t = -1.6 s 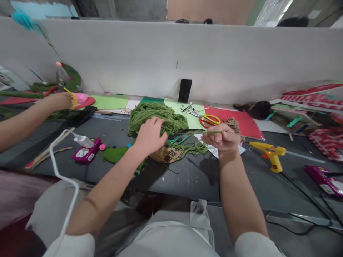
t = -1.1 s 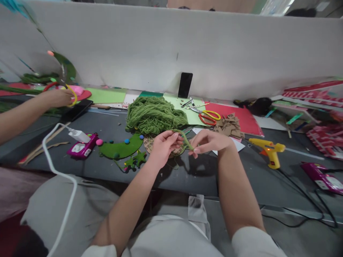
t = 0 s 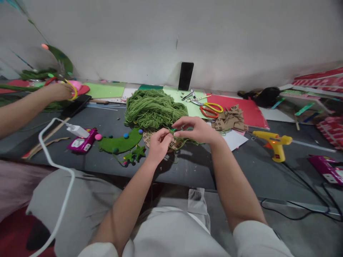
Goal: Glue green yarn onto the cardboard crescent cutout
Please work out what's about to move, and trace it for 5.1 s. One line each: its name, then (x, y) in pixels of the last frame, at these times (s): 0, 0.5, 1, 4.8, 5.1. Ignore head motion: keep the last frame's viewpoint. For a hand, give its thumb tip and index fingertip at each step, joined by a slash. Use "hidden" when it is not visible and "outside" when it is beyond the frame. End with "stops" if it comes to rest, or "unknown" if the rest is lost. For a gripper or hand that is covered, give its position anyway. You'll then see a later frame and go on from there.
long green yarn strand: (176, 137) (177, 133) (184, 128) (189, 122) (180, 133)
left hand: (172, 135)/(170, 140) (168, 135)/(170, 139) (170, 143)/(166, 148) (186, 132)/(183, 125) (170, 121)/(171, 126)
right hand: (174, 135)/(172, 128) (179, 123)/(181, 127) (197, 103)/(198, 110) unknown

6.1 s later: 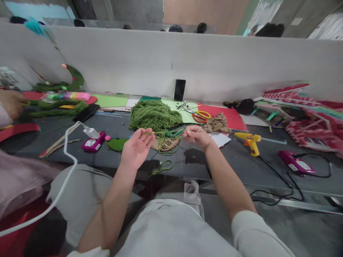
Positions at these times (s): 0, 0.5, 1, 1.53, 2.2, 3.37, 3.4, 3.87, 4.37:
long green yarn strand: (162, 161) (155, 168) (154, 171) (159, 170) (158, 171) (154, 173) stops
left hand: (142, 131)/(145, 133) (92, 132)/(93, 133) (98, 148)/(101, 153) (161, 140)/(159, 146) (163, 141)/(161, 150) (77, 119)/(76, 122) (77, 119)/(76, 122) (122, 132)/(127, 127) (142, 97)/(145, 95)
right hand: (187, 133)/(184, 137) (217, 111)/(216, 117) (190, 125)/(195, 130) (164, 125)/(164, 136) (158, 134)/(152, 141) (202, 111)/(203, 115) (204, 110)/(205, 115) (178, 131)/(177, 135) (166, 118)/(169, 110)

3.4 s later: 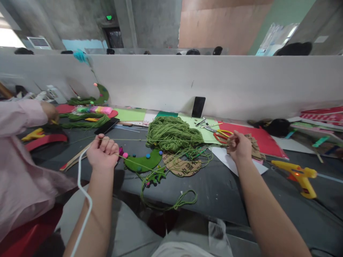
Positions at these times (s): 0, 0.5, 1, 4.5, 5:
green yarn pile: (174, 135) (174, 135) (172, 130) (156, 128) (157, 133)
left hand: (102, 135)/(101, 138) (144, 152)/(149, 147) (165, 115)/(168, 112) (152, 120)/(151, 117) (169, 137)/(173, 128)
right hand: (233, 131)/(234, 137) (204, 154)/(202, 159) (190, 138)/(192, 129) unknown

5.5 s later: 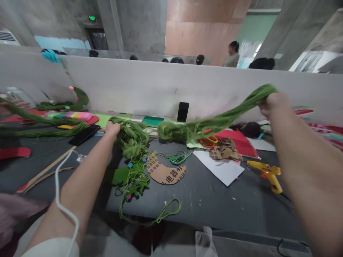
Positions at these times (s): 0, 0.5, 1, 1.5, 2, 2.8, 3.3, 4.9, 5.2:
green yarn pile: (132, 138) (134, 144) (130, 145) (132, 140) (129, 140) (129, 139) (127, 139) (124, 141) (125, 140)
green yarn hank: (220, 121) (194, 138) (198, 137) (208, 122) (190, 133) (192, 137) stops
red and yellow scissors: (208, 141) (208, 141) (208, 141) (208, 141) (208, 141) (208, 141) hidden (181, 163) (169, 156)
left hand: (122, 123)/(119, 121) (150, 143)/(155, 128) (140, 138)/(144, 131) (129, 136)/(129, 123) (169, 131)/(169, 127) (155, 130)/(148, 135) (151, 129)/(147, 133) (151, 133)/(147, 138) (151, 133)/(149, 139)
right hand: (258, 93)/(246, 93) (205, 128)/(203, 124) (164, 139)/(162, 136) (210, 97)/(208, 97) (177, 116)/(176, 119) (211, 141)/(216, 145) unknown

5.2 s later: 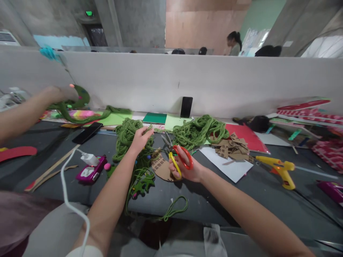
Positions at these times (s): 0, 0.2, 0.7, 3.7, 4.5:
green yarn hank: (198, 131) (198, 131) (198, 131) hidden (202, 116)
red and yellow scissors: (176, 153) (170, 147) (182, 145) (231, 165) (231, 165)
right hand: (177, 146)/(172, 163) (169, 142)/(166, 156) (178, 142)/(178, 152) unknown

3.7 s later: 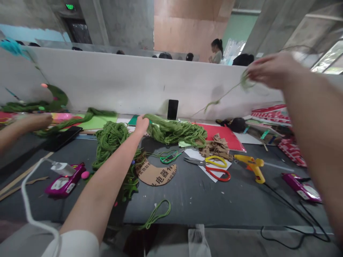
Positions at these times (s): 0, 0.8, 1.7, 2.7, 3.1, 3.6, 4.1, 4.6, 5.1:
green yarn pile: (111, 141) (111, 141) (111, 141) (111, 141) (111, 141) (119, 140) (131, 142) (118, 140) (124, 140)
green yarn hank: hidden (183, 120) (213, 66) (173, 122) (176, 115) (211, 108) (247, 99) (216, 111) (232, 77)

